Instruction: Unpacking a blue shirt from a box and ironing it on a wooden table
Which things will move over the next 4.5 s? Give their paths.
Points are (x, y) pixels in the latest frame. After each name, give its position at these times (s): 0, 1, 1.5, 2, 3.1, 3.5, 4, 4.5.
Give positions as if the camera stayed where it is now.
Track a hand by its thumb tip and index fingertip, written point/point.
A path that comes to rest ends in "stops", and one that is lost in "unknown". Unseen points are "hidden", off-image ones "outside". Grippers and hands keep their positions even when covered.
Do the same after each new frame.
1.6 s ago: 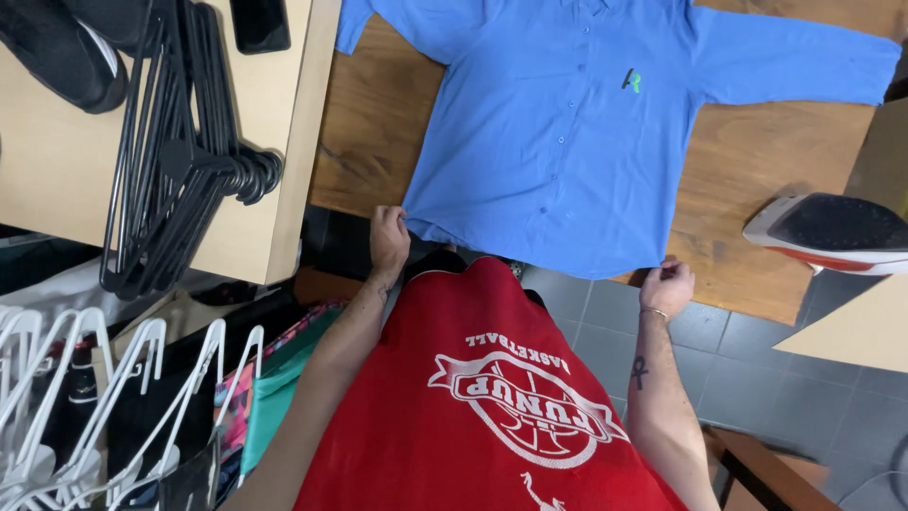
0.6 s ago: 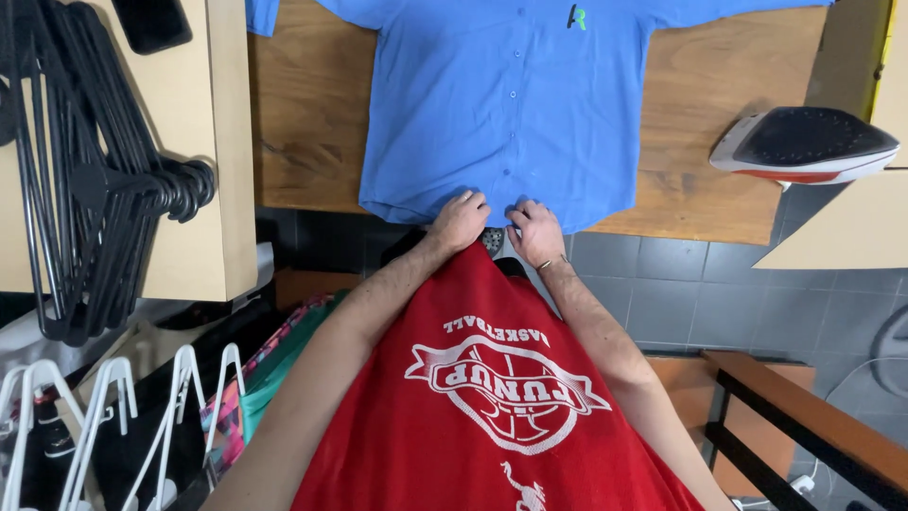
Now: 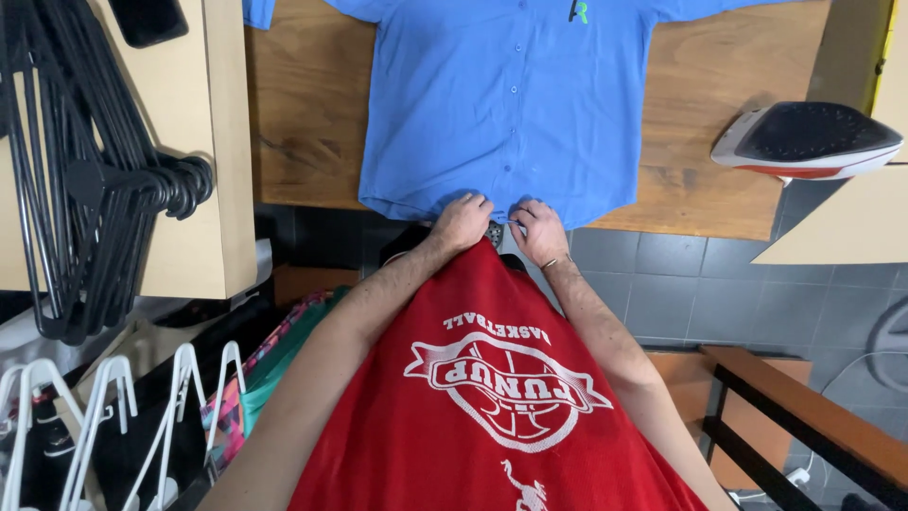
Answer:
blue button-up shirt: (514, 68) (512, 69) (512, 67) (509, 58) (501, 32) (507, 36) (507, 29) (511, 20)
left hand: (488, 217)/(488, 209) (490, 231)/(496, 228) (411, 214)/(414, 190) (418, 157)/(411, 154) outside outside outside outside
right hand: (508, 223)/(511, 220) (506, 237)/(509, 235) (515, 216)/(522, 215) (535, 192)/(544, 182) (557, 17)/outside outside outside outside

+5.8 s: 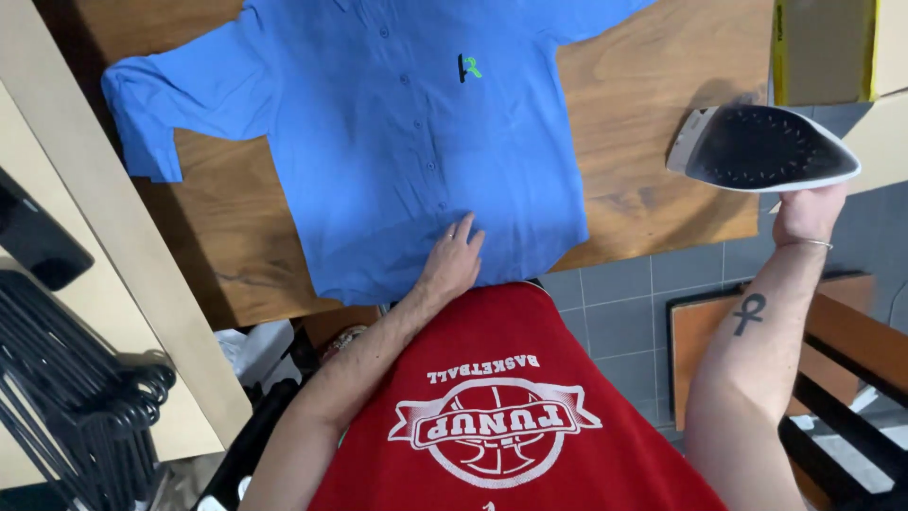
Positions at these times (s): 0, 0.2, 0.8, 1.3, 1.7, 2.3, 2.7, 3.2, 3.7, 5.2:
white and red steam iron: (763, 148) (733, 159) (493, 166) (486, 180) (521, 167) (496, 199) (500, 227) (521, 265) (516, 191) (527, 216)
left hand: (476, 260)/(483, 233) (454, 195)/(451, 163) (415, 143)/(416, 108) (422, 162)/(417, 128) (422, 179)/(406, 140) (417, 175)/(402, 137) (411, 174)/(399, 138) (411, 173)/(399, 138) (412, 174)/(403, 139) (414, 177)/(406, 142)
right hand: (752, 177)/(790, 144) (725, 192)/(759, 166) (477, 170)/(502, 134) (470, 190)/(488, 149) (515, 155)/(544, 137) (485, 207)/(503, 169) (488, 248)/(506, 206) (511, 293)/(505, 252) (506, 200)/(527, 170) (515, 214)/(539, 192)

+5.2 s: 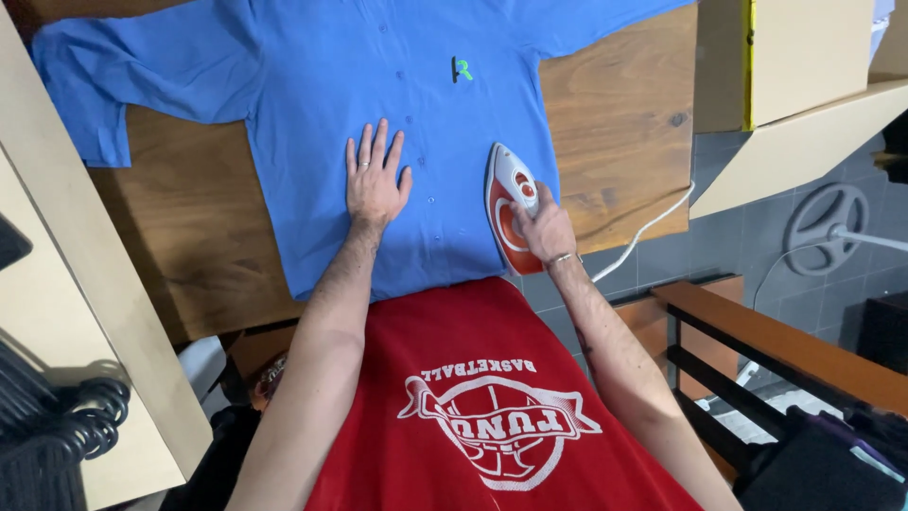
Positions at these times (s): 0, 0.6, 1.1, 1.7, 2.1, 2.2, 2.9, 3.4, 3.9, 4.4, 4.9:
white and red steam iron: (516, 207) (493, 195) (489, 232) (467, 147) (460, 142) (460, 138) (440, 87) (439, 55) (451, 39) (449, 29) (482, 43)
right hand: (511, 203)/(529, 184) (486, 202)/(497, 166) (485, 241)/(496, 206) (459, 145)/(475, 118) (453, 136)/(471, 114) (452, 132)/(469, 111) (429, 72)/(452, 56) (428, 34)/(451, 15) (436, 11)/outside (434, 2)/outside (476, 21)/(500, 5)

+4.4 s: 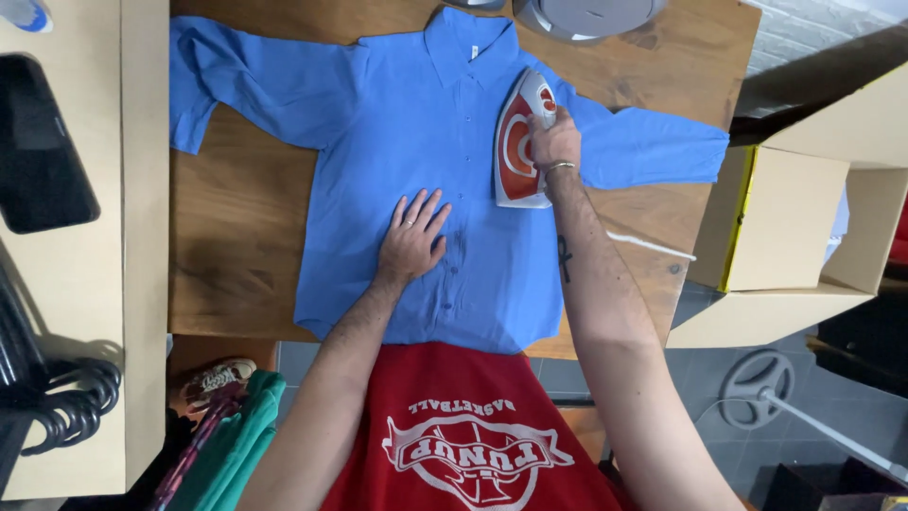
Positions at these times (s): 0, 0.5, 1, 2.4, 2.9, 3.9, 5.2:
white and red steam iron: (525, 139) (547, 159) (545, 222) (522, 279) (548, 280) (513, 352) (394, 287)
left hand: (442, 237)/(452, 204) (442, 237)/(452, 203) (445, 237)/(453, 205) (449, 282)/(455, 250) (440, 290)/(444, 259) (341, 297)/(324, 272) (324, 213)/(318, 211)
right hand: (523, 116)/(545, 108) (550, 142)/(571, 135) (550, 211)/(569, 199) (516, 287)/(528, 253) (551, 275)/(570, 265) (508, 366)/(518, 330) (390, 292)/(407, 262)

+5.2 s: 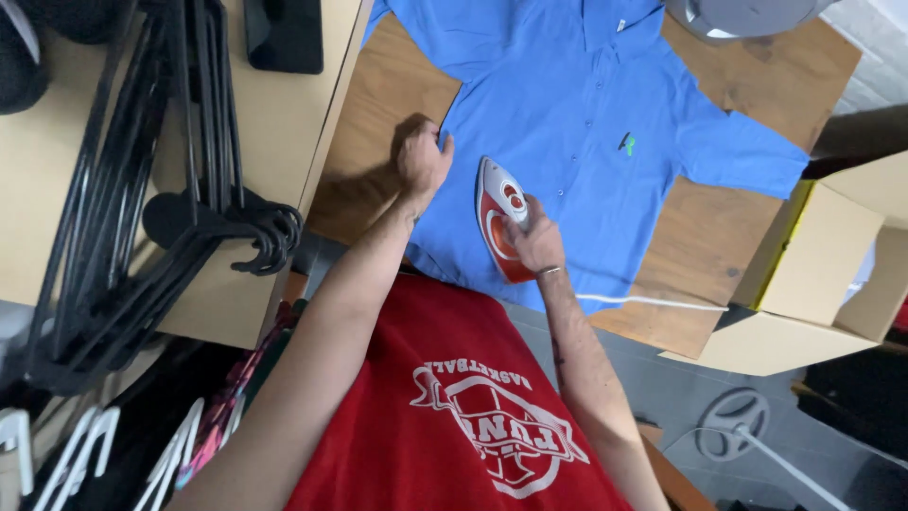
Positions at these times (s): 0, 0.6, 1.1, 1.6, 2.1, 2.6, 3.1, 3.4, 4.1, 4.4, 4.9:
white and red steam iron: (506, 217) (497, 211) (481, 237) (535, 187) (549, 146) (562, 107) (568, 74) (560, 84) (506, 178) (485, 236) (538, 174)
left hand: (449, 136)/(439, 134) (464, 98)/(441, 88) (456, 98)/(449, 87) (476, 109)/(487, 74) (475, 109)/(480, 72) (476, 108)/(481, 72) (478, 105)/(481, 72) (476, 104)/(481, 70) (458, 87)/(471, 70) (471, 97)/(474, 70) (457, 100)/(477, 69)
right hand: (505, 219)/(521, 197) (493, 218)/(510, 191) (476, 254)/(481, 220) (541, 185)/(558, 178) (555, 141)/(562, 141) (570, 97)/(574, 100) (576, 64)/(580, 71) (564, 76)/(569, 77) (500, 186)/(520, 162) (475, 252)/(482, 219) (543, 172)/(562, 166)

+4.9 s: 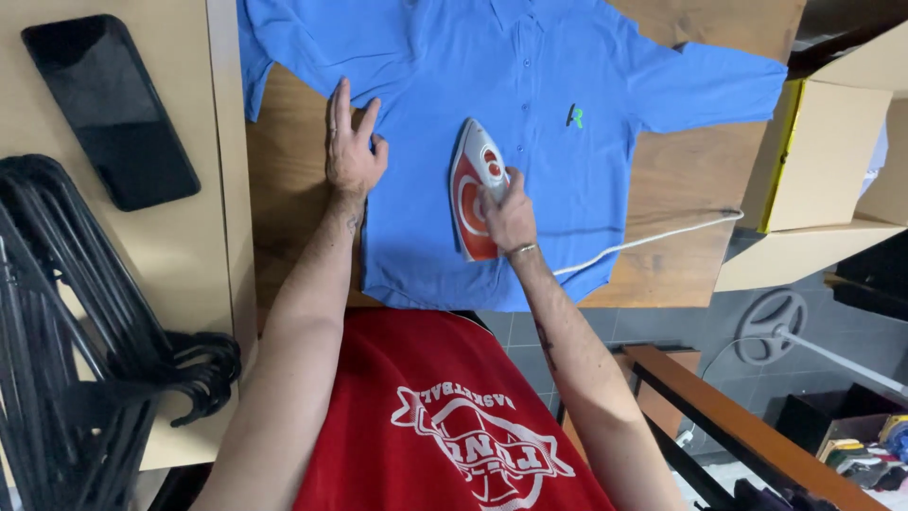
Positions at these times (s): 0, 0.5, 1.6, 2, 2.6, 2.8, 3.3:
white and red steam iron: (480, 189) (492, 111) (428, 265) (447, 304) (713, 280) (727, 262) (715, 238)
left hand: (371, 137)/(379, 101) (371, 135)/(377, 102) (370, 127)/(372, 95) (371, 133)/(376, 100) (391, 220)/(377, 188) (392, 266)/(375, 245) (382, 310)/(379, 298)
right hand: (483, 188)/(504, 172) (488, 94)/(516, 78) (422, 283)/(423, 239) (454, 328)/(451, 288) (724, 308)/(732, 302) (724, 288)/(740, 280) (712, 266)/(735, 248)

